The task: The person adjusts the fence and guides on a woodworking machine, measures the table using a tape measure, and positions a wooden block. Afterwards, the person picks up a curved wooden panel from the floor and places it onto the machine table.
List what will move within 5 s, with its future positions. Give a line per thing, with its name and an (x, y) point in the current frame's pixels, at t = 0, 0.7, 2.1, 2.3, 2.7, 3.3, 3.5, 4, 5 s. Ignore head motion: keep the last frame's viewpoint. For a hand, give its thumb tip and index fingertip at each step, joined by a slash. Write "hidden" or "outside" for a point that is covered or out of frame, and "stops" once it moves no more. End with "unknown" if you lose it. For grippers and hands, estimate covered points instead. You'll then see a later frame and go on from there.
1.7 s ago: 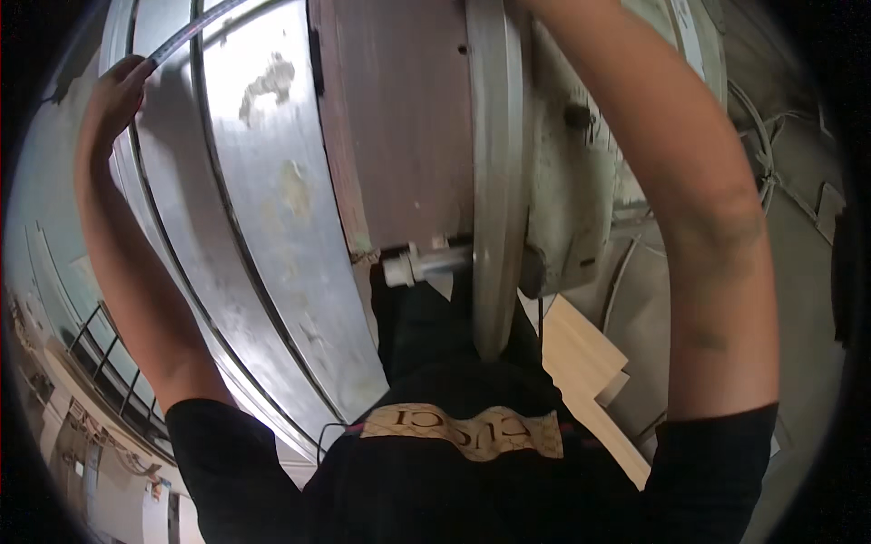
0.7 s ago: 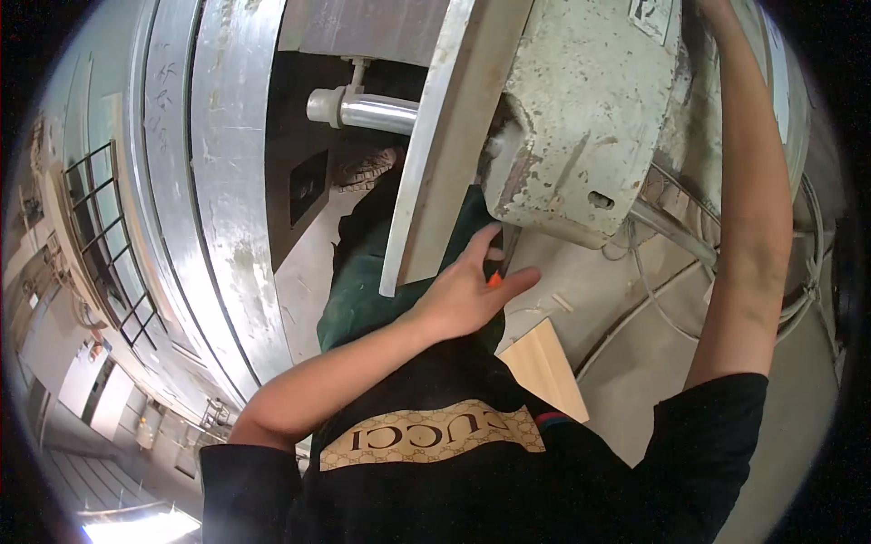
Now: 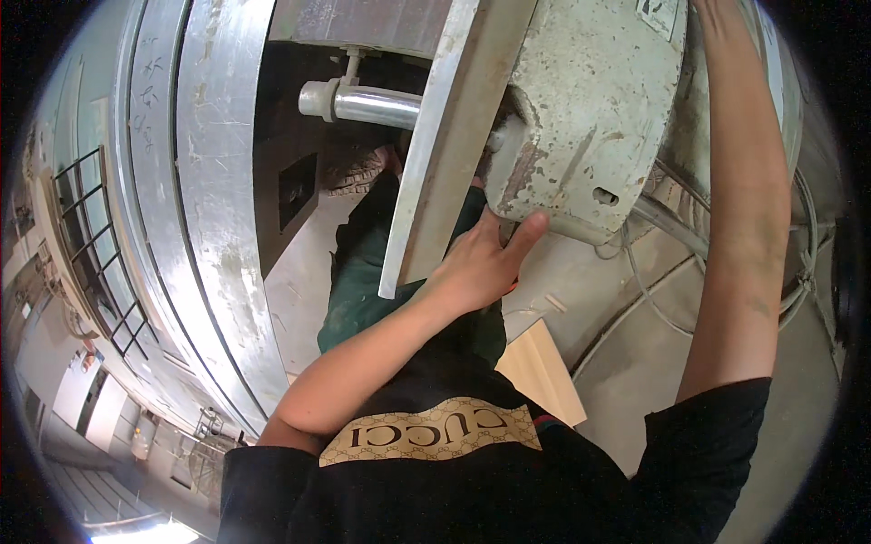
orange and black tape measure: (510, 283) (510, 278) hidden (371, 49) outside hidden hidden hidden hidden
metal saw fence with pale green carriage: (538, 88) (539, 93) outside outside outside outside outside outside outside
left hand: (544, 216)/(502, 201) (539, 217)/(513, 206) (541, 361)/(522, 298) (488, 48)/outside outside unknown

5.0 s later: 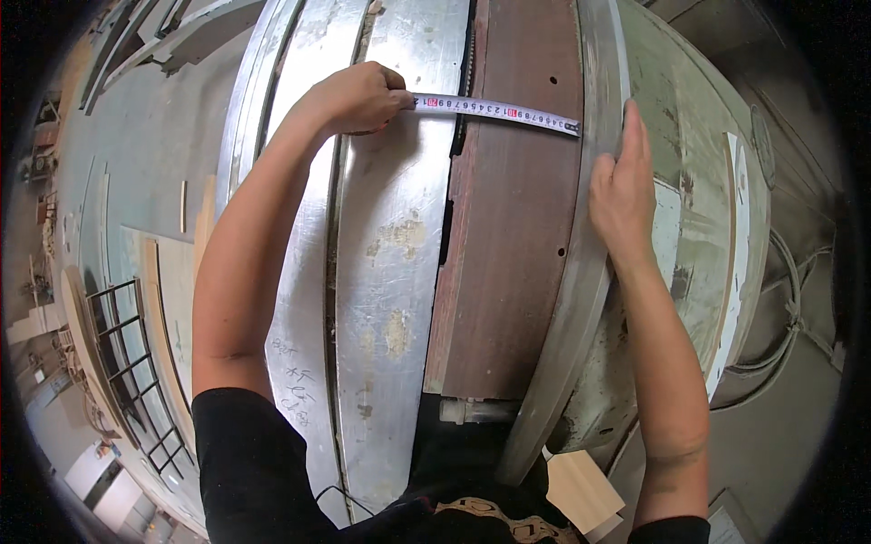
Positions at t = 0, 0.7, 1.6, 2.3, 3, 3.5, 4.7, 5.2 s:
orange and black tape measure: (370, 114) (370, 110) (365, 107) (366, 105) (370, 106) (368, 110) hidden outside
metal saw fence with pale green carriage: (610, 272) (609, 277) (605, 274) (607, 275) (608, 276) (613, 276) (578, 275) (576, 293)
left hand: (409, 98)/(399, 102) (414, 95)/(399, 98) (409, 93)/(390, 102) (413, 94)/(394, 97) (410, 93)/(393, 98) (393, 104)/(378, 103) unknown
right hand: (613, 152)/(633, 104) (593, 49)/(623, 32) (592, 53)/(625, 38) unknown

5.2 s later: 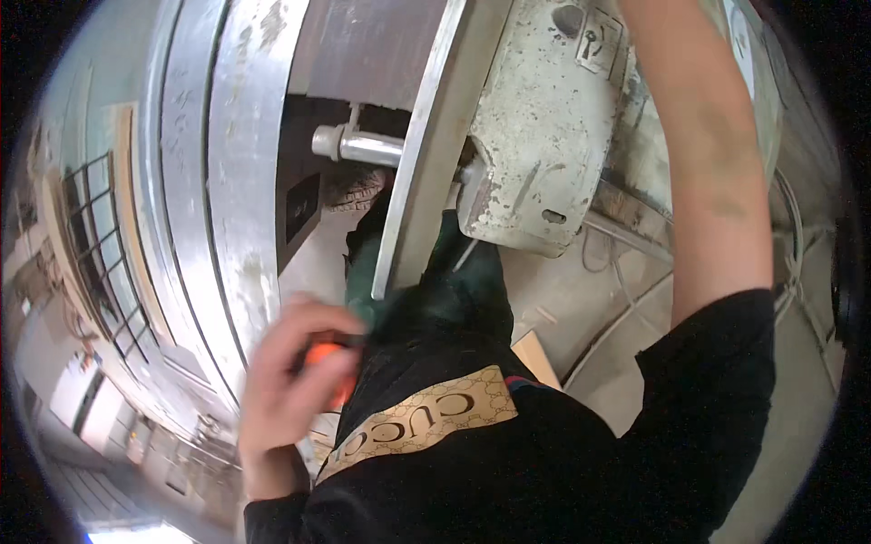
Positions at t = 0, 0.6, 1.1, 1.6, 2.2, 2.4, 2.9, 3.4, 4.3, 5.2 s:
orange and black tape measure: (327, 364) (495, 257) (506, 253) (492, 245) (489, 241) (488, 237) (485, 237) (488, 241) (297, 124) outside
metal saw fence with pale green carriage: (528, 82) (508, 78) (524, 94) (517, 93) (519, 95) (520, 96) (516, 95) (513, 97) (523, 2) (523, 2)
left hand: (348, 356)/(350, 330) (515, 232)/(485, 201) (519, 230)/(484, 190) (517, 232)/(493, 194) (517, 233)/(487, 195) (519, 233)/(489, 195) (517, 235)/(486, 193) (521, 239)/(488, 202) (346, 151)/(284, 16) outside

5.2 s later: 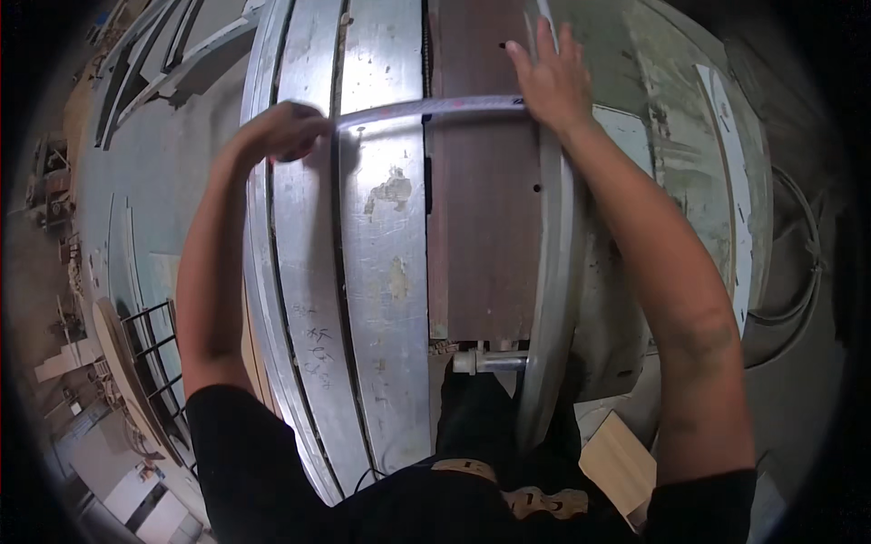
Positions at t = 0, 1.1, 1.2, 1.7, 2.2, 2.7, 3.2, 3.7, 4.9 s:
orange and black tape measure: (290, 143) (329, 113) stops
left hand: (332, 122)/(319, 140) (359, 95)/(345, 104) (359, 92)/(345, 102) (358, 90)/(343, 101) (364, 94)/(349, 97) (360, 91)/(349, 95) (357, 90)/(348, 89) (356, 90)/(340, 101) (351, 93)/(338, 105)
right hand: (509, 44)/(542, 17) (531, 87)/(522, 89) (530, 88)/(523, 89) (533, 88)/(532, 91) (536, 90)/(535, 93) (537, 88)/(535, 89) (537, 89)/(537, 91) (535, 77)/(523, 71) (531, 93)/(523, 86)

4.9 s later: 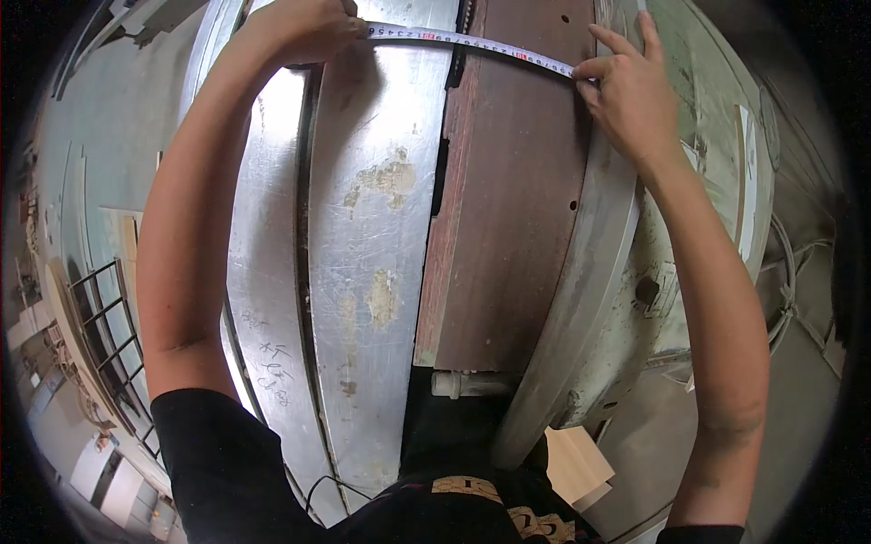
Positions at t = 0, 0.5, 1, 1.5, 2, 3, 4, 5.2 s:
orange and black tape measure: (321, 44) (324, 44) (335, 45) (220, 287) (655, 352) (713, 285) hidden hidden
metal saw fence with pale green carriage: (621, 238) (621, 239) (623, 245) (553, 396) stops
long white wooden board: (747, 204) (747, 204) (747, 204) (747, 204) (747, 204) (730, 279) (624, 479) (540, 318)
left hand: (351, 26)/(328, 40) (359, 22)/(333, 37) (367, 25)/(342, 34) (272, 262)/(214, 208) (705, 343)/(690, 307) (718, 293)/(728, 269) (582, 487)/(600, 460) (564, 374)/(585, 353)
right hand: (594, 84)/(583, 72) (591, 85)/(589, 83) (591, 84)/(577, 74) (553, 24)/(587, 9) (586, 472)/(586, 468) (699, 348)/(723, 327) (606, 507)/(626, 480) (508, 342)/(511, 345)

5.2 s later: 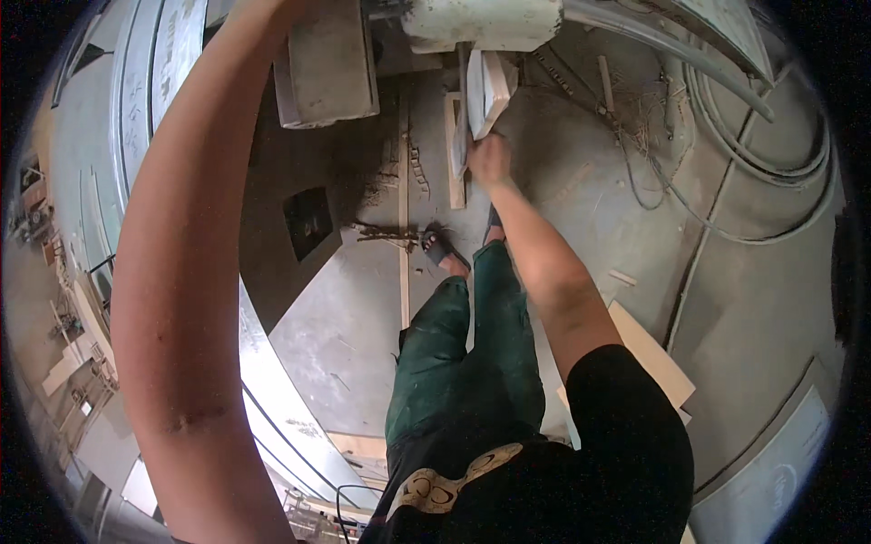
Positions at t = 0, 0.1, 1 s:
right hand: (459, 130)/(475, 148) (463, 130)/(477, 144) (466, 107)/(479, 127)

